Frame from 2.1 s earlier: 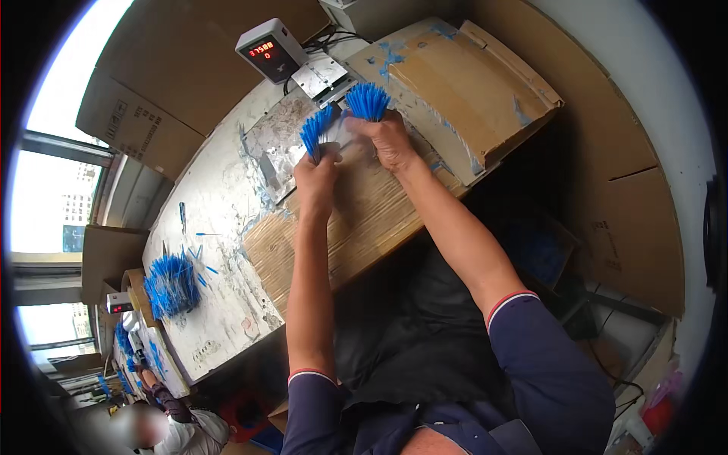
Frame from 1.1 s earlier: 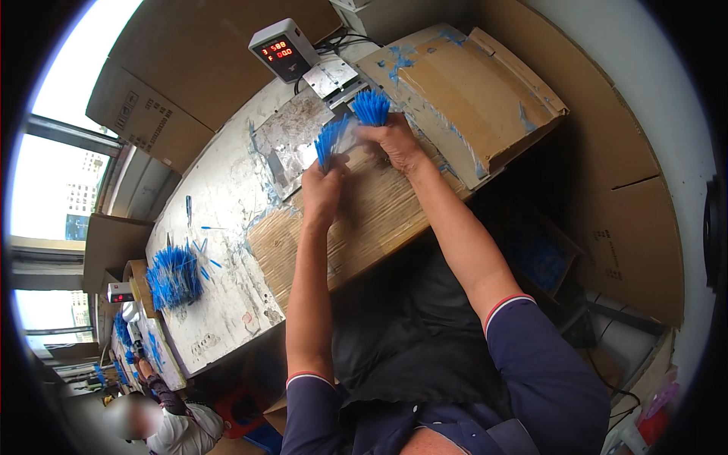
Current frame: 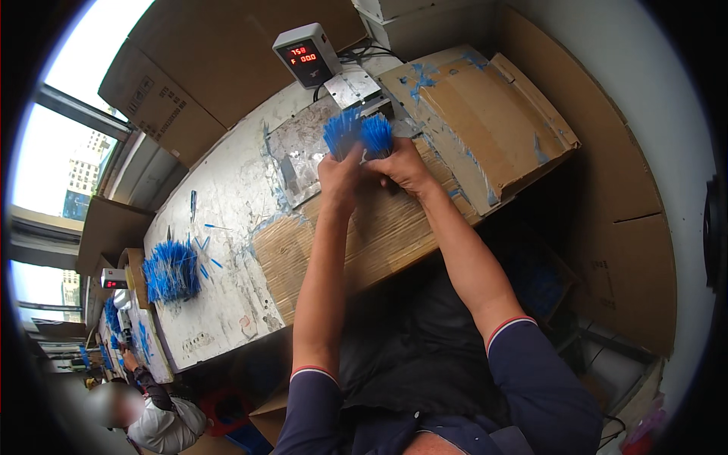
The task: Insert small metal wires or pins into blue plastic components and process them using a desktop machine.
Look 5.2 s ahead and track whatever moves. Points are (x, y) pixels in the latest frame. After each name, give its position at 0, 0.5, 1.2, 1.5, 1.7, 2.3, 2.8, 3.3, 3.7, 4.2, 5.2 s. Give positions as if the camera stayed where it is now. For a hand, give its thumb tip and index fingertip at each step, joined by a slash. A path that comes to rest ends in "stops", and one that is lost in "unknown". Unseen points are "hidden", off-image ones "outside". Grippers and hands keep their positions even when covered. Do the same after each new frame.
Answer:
bundle of blue-tipped metal pins: (341, 139) (334, 130) (333, 130) (337, 130) (339, 129) (320, 132) (339, 126) (364, 127) (355, 126) (339, 125) (350, 124)
bundle of blue-tipped metal pins: (379, 146) (381, 145) (396, 142) (395, 145) (404, 144) (403, 127) stops
left hand: (357, 139)/(359, 144) (356, 135)/(356, 139) (352, 136)/(356, 137) (356, 136)/(358, 136) (354, 133)/(355, 134) (332, 133)/(335, 136) (338, 137)/(337, 136) (355, 148)/(355, 139) (347, 145)/(347, 139) (337, 141)/(334, 133) (343, 146)/(342, 140)
right hand: (364, 163)/(366, 155) (366, 155)/(368, 152) (377, 150)/(378, 145) (375, 154)/(377, 150) (381, 150)/(384, 145) (387, 135)/(390, 134) (386, 134)/(391, 131) (389, 145)/(395, 141) (387, 141)/(394, 143) (383, 133)/(389, 134) (386, 138)/(391, 135)

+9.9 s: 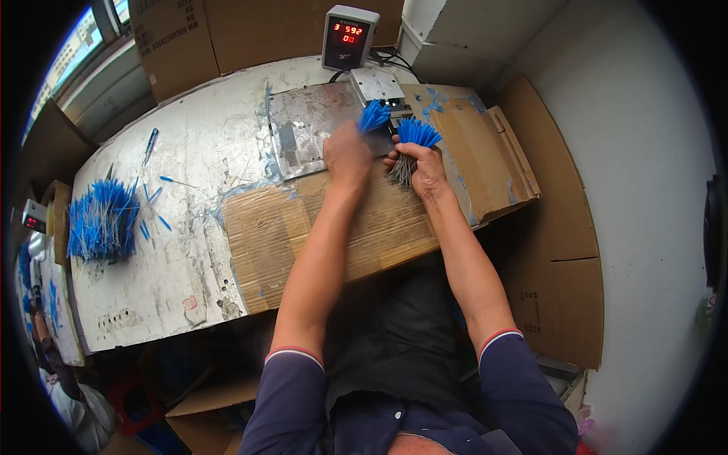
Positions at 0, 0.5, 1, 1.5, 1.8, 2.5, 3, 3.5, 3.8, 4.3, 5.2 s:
bundle of blue-tipped metal pins: (370, 119) (376, 122) (366, 112) (343, 109) (344, 108) (372, 119) (370, 119) (357, 112) (367, 118) (371, 119) (359, 113)
left hand: (357, 136)/(355, 127) (361, 137)/(361, 130) (370, 126)/(368, 122) (352, 118)/(347, 119) (351, 120)/(346, 122) (361, 134)/(359, 128) (356, 137)/(355, 131) (352, 124)/(348, 122) (358, 129)/(353, 129) (358, 134)/(356, 129) (356, 128)/(350, 124)
right hand: (399, 143)/(400, 139) (396, 145)/(400, 140) (382, 146)/(387, 139) (393, 144)/(397, 146) (391, 140)/(394, 142) (396, 140)/(400, 140) (391, 148)/(396, 148) (387, 139)/(391, 140) (396, 140)/(397, 140) (398, 142)/(401, 142) (390, 142)/(393, 143)

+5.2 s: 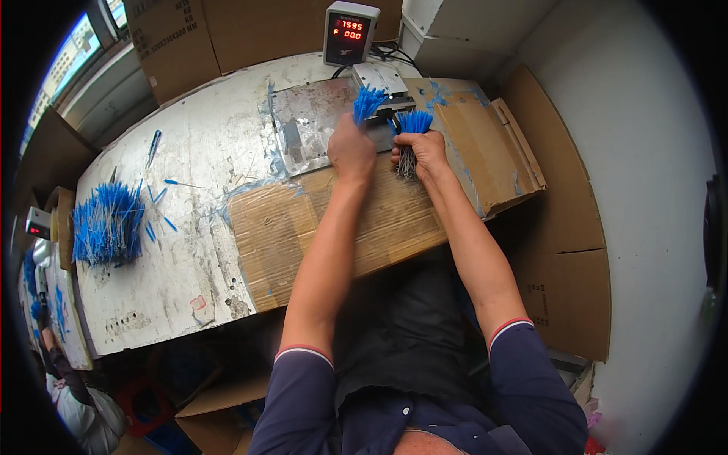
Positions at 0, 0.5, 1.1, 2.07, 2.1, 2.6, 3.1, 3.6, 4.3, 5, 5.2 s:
bundle of blue-tipped metal pins: (364, 108) (367, 108) (374, 112) (367, 108) (366, 108) (374, 112) (380, 116) (362, 110) (371, 110) (377, 113) (376, 113)

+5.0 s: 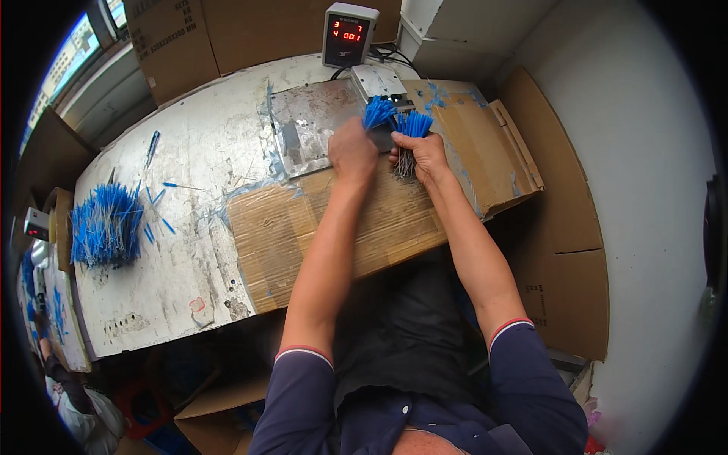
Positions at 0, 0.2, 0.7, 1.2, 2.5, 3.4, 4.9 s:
bundle of blue-tipped metal pins: (375, 115) (374, 115) (361, 107) (362, 107) (371, 112) stops

